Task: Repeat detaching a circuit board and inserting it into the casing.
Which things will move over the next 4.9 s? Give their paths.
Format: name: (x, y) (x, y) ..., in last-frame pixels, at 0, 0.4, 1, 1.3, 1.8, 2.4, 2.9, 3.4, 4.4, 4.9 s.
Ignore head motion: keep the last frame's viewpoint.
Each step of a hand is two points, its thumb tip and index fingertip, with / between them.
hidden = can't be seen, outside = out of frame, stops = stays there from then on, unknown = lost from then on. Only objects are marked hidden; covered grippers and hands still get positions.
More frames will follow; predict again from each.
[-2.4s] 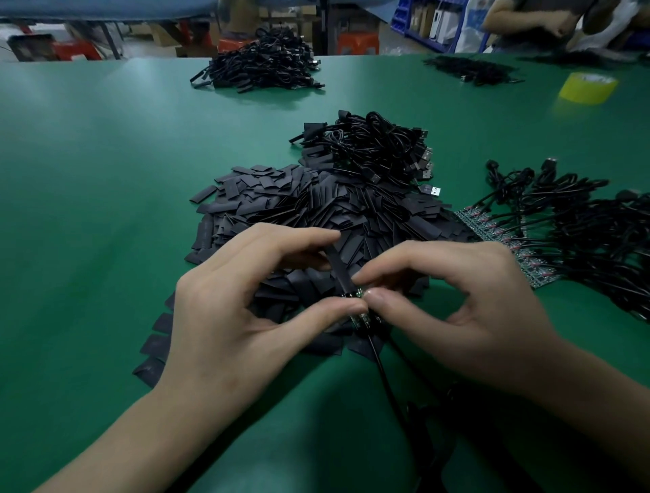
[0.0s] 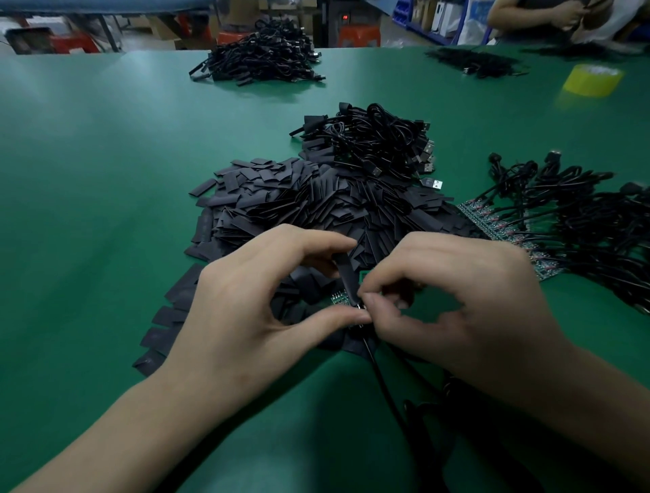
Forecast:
black sleeve casing: hidden (317, 247) (332, 183) (340, 148) (355, 85) stops
small circuit board with black cable: hidden (360, 288) (384, 100) (376, 104) (359, 111) stops
small circuit board with black cable: (354, 304) (354, 304) (354, 304) (350, 305) (353, 277) (364, 299) (360, 296) (362, 279) (365, 253) (377, 233)
small circuit board with black cable: (341, 300) (341, 300) (341, 300) (337, 307) (339, 281) (346, 300) (348, 297) (331, 261) (379, 299) (379, 299)

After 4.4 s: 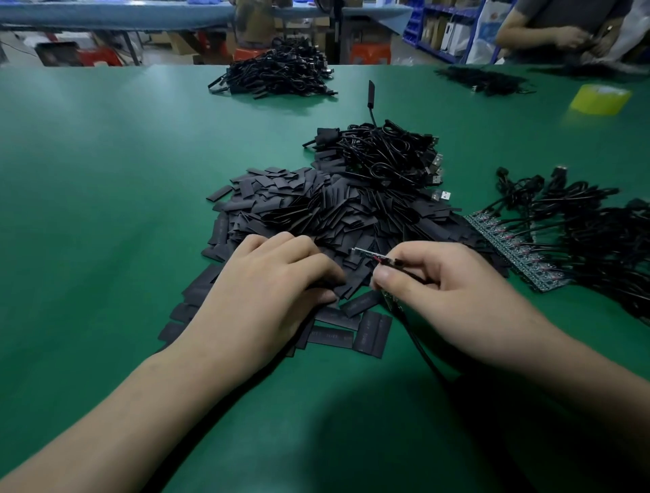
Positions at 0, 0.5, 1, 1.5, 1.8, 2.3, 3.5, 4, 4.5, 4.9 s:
small circuit board with black cable: (376, 256) (387, 236) (388, 228) (371, 267) (373, 290) (371, 291) (372, 272) (367, 272) (369, 285) (374, 289)
black sleeve casing: hidden (349, 280) (331, 257) (336, 260) (349, 284) (356, 290) (344, 272) (342, 249) (346, 257) (355, 264)
left hand: (339, 294)/(342, 280) (364, 292)/(357, 257) (333, 266)/(334, 242) (335, 266)/(337, 244) (347, 286)/(349, 267) (360, 302)/(353, 286) (354, 280)/(352, 250) (357, 266)/(336, 215) (361, 274)/(335, 224) (370, 282)/(347, 228)
right hand: (371, 272)/(381, 289) (367, 269)/(371, 285) (405, 232)/(385, 275) (381, 269)/(410, 310) (374, 292)/(400, 323) (370, 293)/(373, 289) (378, 286)/(378, 268) (370, 280)/(375, 282) (382, 282)/(366, 277) (380, 278)/(376, 276)

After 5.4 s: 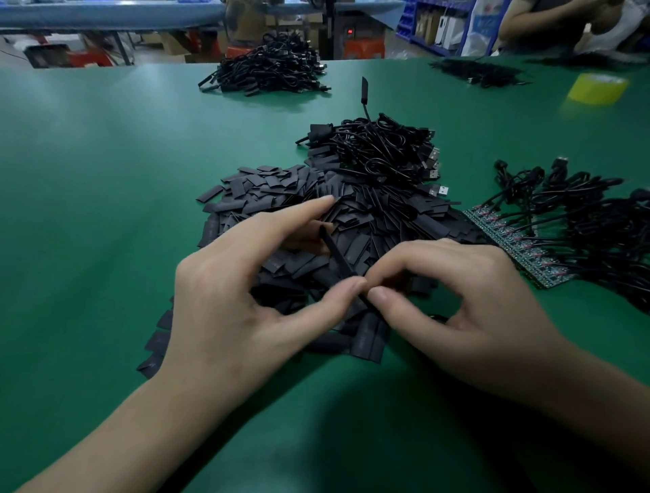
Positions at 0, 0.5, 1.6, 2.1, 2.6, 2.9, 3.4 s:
small circuit board with black cable: (364, 295) (354, 280) (339, 75) hidden hidden hidden hidden
small circuit board with black cable: (383, 298) (383, 298) (383, 298) (383, 298) (389, 286) (394, 222) (376, 268)
black sleeve casing: (336, 252) (292, 233) (334, 65) hidden hidden hidden hidden
black sleeve casing: hidden hidden hidden hidden (361, 307) (359, 304) (353, 291)
left hand: (355, 274)/(328, 204) (317, 236)/(279, 189) (333, 267)/(316, 211) (325, 263)/(317, 223) (355, 294)/(339, 289) (372, 316)/(357, 303) (346, 299)/(357, 278)
right hand: (374, 293)/(372, 297) (364, 312)/(362, 304) (333, 80)/(358, 88) (325, 150)/(354, 168) (387, 298)/(413, 298) (384, 246)/(394, 252) (371, 288)/(367, 300)

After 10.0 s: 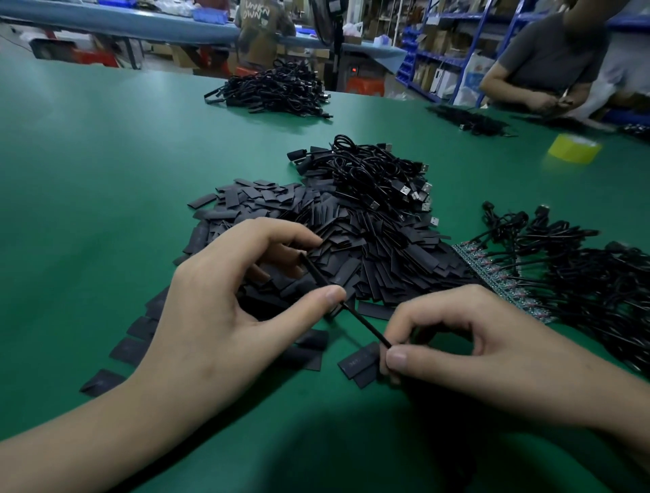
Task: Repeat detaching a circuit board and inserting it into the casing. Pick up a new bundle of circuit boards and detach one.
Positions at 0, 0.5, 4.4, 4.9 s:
small circuit board with black cable: (361, 319) (393, 94) hidden hidden
black sleeve casing: (317, 272) (351, 89) hidden hidden
left hand: (339, 294)/(320, 243) (367, 330)/(352, 277) unknown
right hand: (381, 356)/(389, 369) (388, 92)/(392, 105) unknown

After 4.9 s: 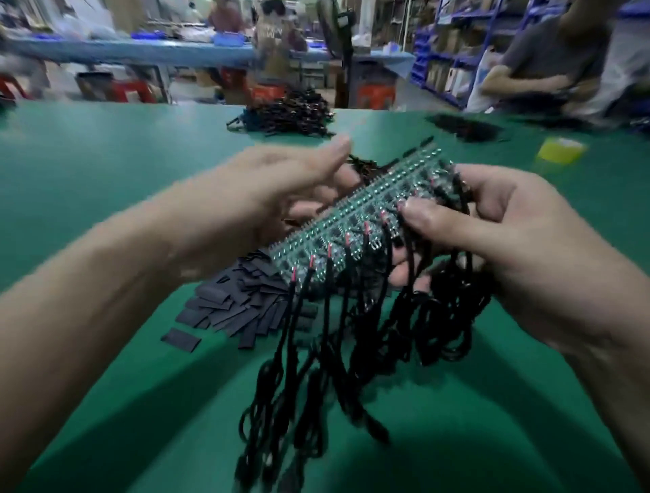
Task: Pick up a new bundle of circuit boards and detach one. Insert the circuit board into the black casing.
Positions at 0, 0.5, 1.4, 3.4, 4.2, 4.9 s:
circuit board strip with bundle of cables: (368, 219) (368, 262) (352, 287) (355, 308) stops
small circuit board with black cable: hidden hidden hidden (358, 204) (322, 279) (327, 268)
black sleeve casing: hidden hidden hidden hidden (302, 298) (295, 270)
right hand: (410, 212)/(390, 213) (413, 271)/(391, 274) (328, 279)/(328, 279) (364, 200)/(372, 228) (314, 293)/(317, 296) (338, 254)/(334, 284)

